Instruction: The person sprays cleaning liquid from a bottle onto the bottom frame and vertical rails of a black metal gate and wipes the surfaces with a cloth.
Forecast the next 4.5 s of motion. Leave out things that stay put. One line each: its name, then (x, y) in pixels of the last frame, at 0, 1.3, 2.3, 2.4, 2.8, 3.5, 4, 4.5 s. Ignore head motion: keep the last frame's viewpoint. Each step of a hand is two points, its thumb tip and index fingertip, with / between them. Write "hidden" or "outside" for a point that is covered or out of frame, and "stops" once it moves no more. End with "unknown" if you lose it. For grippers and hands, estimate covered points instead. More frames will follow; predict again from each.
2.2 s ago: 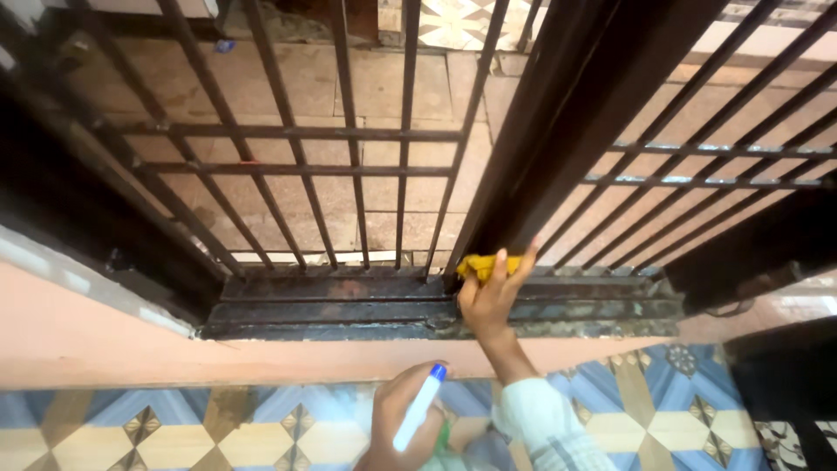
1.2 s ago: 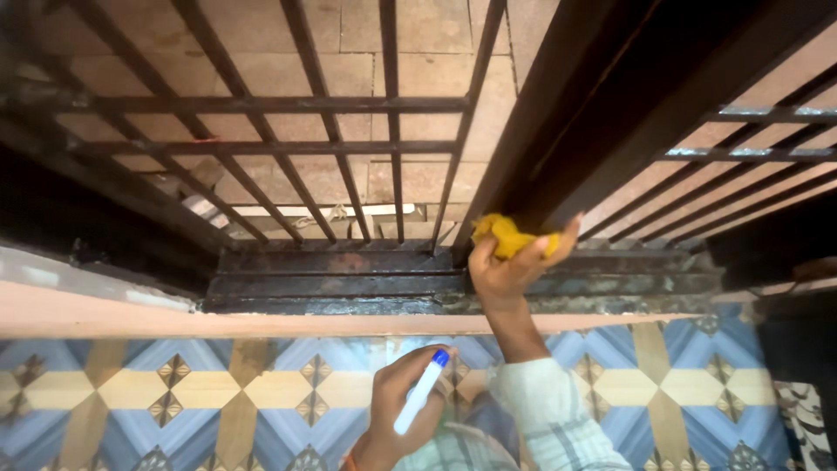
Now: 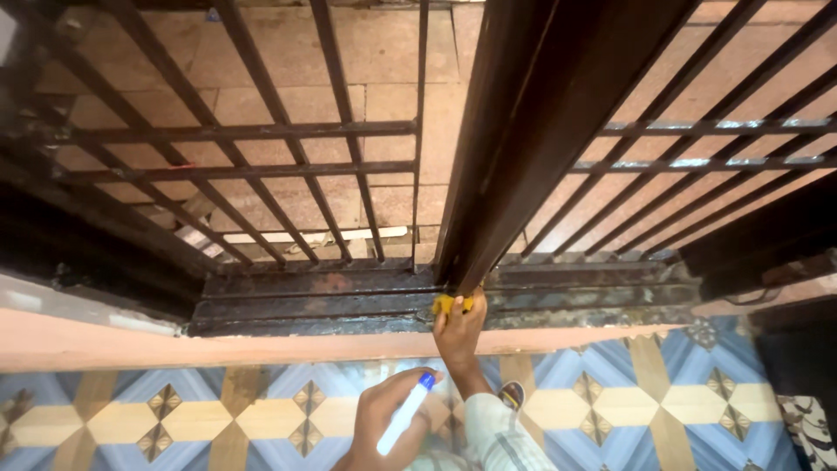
yellow cloth: (450, 305) (462, 301) (500, 278) (501, 286) (480, 273) (480, 278) (470, 291) (512, 282)
green spray bottle with white and blue nozzle: (411, 421) (410, 431) (471, 353) (478, 346) (504, 321) (500, 317) (506, 321) (493, 321)
left hand: (416, 415)/(432, 376) (408, 413)/(426, 377) (470, 338)/(481, 304) (475, 331)/(483, 297) (506, 311)/(514, 276) (498, 304)/(509, 270) (508, 311)/(519, 275) (495, 310)/(507, 281)
right hand: (446, 308)/(463, 300) (459, 299)/(482, 289) (505, 300)/(505, 265) (508, 304)/(507, 270) (477, 293)/(480, 261) (491, 288)/(481, 263) (478, 295)/(476, 261) (522, 298)/(509, 274)

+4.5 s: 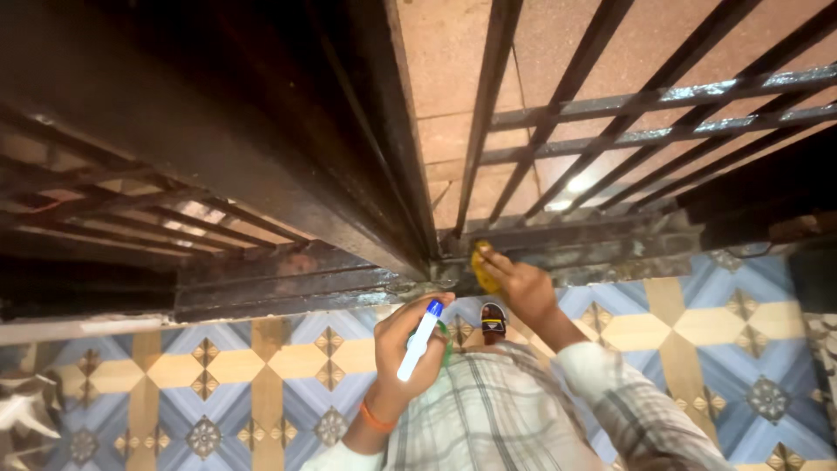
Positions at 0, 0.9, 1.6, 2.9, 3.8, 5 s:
yellow cloth: (484, 266) (519, 287) (530, 273) (522, 242) (519, 247) (514, 244)
green spray bottle with white and blue nozzle: (426, 345) (425, 347) (429, 349) (433, 346) (437, 347) (450, 340)
left hand: (431, 330)/(443, 299) (428, 331)/(442, 298) (434, 334)/(447, 299) (437, 334)/(451, 298) (443, 333)/(457, 298) (455, 327)/(473, 291)
right hand: (496, 281)/(479, 259) (542, 283)/(526, 277) (569, 257)/(562, 274) (456, 264)/(471, 237) (483, 270)/(487, 244) (455, 279)/(474, 236)

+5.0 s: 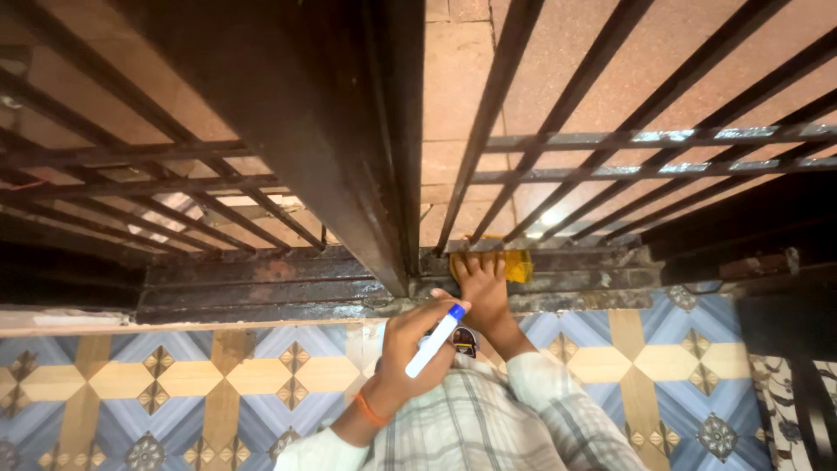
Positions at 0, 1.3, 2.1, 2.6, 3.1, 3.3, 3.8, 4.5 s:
green spray bottle with white and blue nozzle: (435, 351) (427, 348) (410, 327) (441, 331) (418, 330) (402, 329) (406, 336) (433, 355)
left hand: (440, 338)/(461, 304) (432, 334)/(451, 300) (420, 292)/(430, 269) (454, 292)/(465, 270) (424, 298)/(433, 275) (421, 295)/(430, 274) (428, 269)/(439, 251) (437, 307)/(438, 277)
right hand: (438, 294)/(459, 253) (441, 287)/(464, 255) (436, 305)/(452, 266) (455, 310)/(459, 264) (450, 288)/(465, 249) (444, 288)/(463, 253) (441, 300)/(451, 262) (440, 308)/(446, 266)

